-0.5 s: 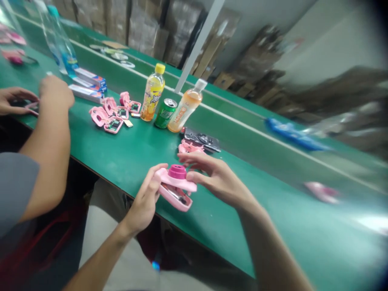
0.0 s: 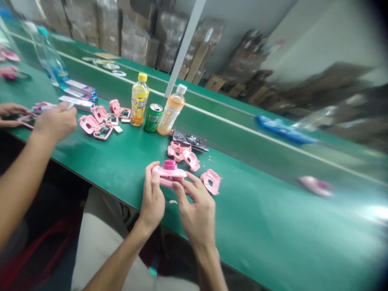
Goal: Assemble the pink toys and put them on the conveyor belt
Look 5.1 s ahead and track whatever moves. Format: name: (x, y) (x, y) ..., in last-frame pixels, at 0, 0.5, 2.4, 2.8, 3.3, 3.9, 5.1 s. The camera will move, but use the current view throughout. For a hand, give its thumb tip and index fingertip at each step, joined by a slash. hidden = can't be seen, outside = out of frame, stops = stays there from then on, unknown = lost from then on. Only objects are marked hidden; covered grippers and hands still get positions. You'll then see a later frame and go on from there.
pink toy camera: (170, 174) (176, 178) (288, 169) stops
pink toy camera: hidden hidden (112, 165) (195, 212) (190, 209) stops
black foam pad with yellow backing: hidden hidden (93, 153) (93, 153) (179, 185) (174, 186) (167, 174)
left hand: (153, 169)/(159, 164) (165, 174)/(169, 171) (117, 174)/(103, 156) (172, 200)/(164, 180) (184, 194)/(185, 183) (188, 188)/(182, 181) (180, 181)/(172, 167)
right hand: (176, 181)/(172, 178) (186, 189)/(184, 188) (251, 168)/(273, 161) (205, 211)/(223, 192) (194, 183)/(185, 176) (184, 179)/(182, 182) (204, 200)/(194, 192)

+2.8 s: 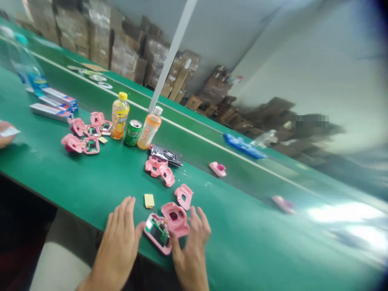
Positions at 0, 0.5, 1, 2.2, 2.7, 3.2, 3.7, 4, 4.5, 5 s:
pink toy camera: (165, 227) (159, 226) (159, 226) (159, 226) (159, 226) (163, 219) (160, 224) (162, 225) (158, 220) (158, 222)
black foam pad with yellow backing: (149, 200) (154, 200) (150, 201) (142, 189) hidden hidden hidden hidden hidden hidden
left hand: (143, 217)/(137, 196) (156, 209)/(158, 198) (158, 204)/(154, 196) (151, 196)/(146, 181) unknown
right hand: (174, 226)/(189, 207) (164, 198)/(157, 191) (157, 194)/(154, 197) (172, 215)/(164, 207) unknown

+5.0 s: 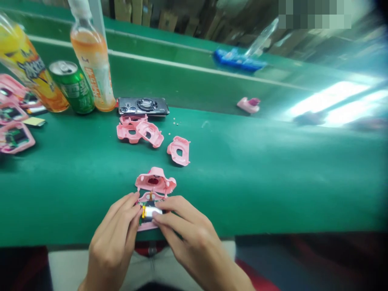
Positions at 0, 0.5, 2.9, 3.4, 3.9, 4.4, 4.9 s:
pink toy camera: (15, 139) (15, 139) (15, 139) (15, 139) (15, 139) (28, 179) (102, 197)
left hand: (137, 214)/(143, 207) (141, 226)/(150, 211) (49, 198)/(77, 170) (63, 194)/(88, 172) outside outside (75, 187)/(84, 172)
right hand: (160, 215)/(150, 222) (162, 223)/(153, 209) (86, 196)/(86, 190) (110, 198)/(120, 182) unknown

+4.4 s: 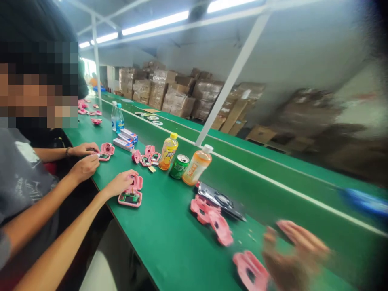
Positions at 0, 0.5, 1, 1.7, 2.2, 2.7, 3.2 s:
pink toy camera: (131, 192) (161, 243) (167, 237) (170, 239) (167, 254) stops
black foam pad with yellow backing: hidden hidden hidden (160, 212) (160, 217) (160, 218) (163, 222)
left hand: (132, 179)/(137, 177) (166, 222)/(170, 217) (166, 237)/(176, 219) (162, 210)/(163, 208) (164, 219)/(163, 213) (164, 218)/(163, 215) (165, 220)/(163, 217)
right hand: (264, 225)/(273, 225) (174, 230)/(169, 227) (183, 234)/(181, 234) (185, 228)/(192, 221) (168, 215)/(162, 216) (167, 215)/(162, 220) (168, 217)/(164, 222)

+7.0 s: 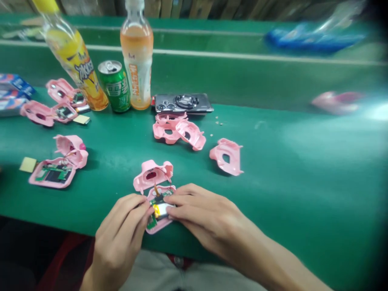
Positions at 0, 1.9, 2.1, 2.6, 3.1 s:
pink toy camera: (158, 198) hidden (72, 222) (163, 180) hidden
left hand: (146, 211)/(154, 209) (79, 195)/(105, 163) (78, 185)/(100, 157) (126, 163)/(132, 151) (132, 179)/(148, 162)
right hand: (174, 211)/(164, 221) (90, 208)/(76, 198) (102, 156)/(124, 162) (158, 179)/(147, 177) (226, 189)/(205, 147)

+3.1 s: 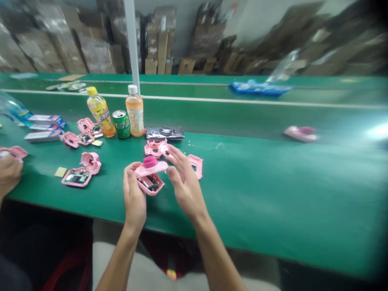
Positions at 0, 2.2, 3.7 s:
pink toy camera: (150, 175) (226, 125) (237, 123)
black foam pad with yellow backing: (61, 172) (61, 172) (135, 188)
left hand: (129, 168)/(138, 164) (86, 184)/(64, 173) (132, 190)/(135, 183)
right hand: (162, 166)/(160, 153) (225, 121)/(237, 127) (130, 186)/(130, 184)

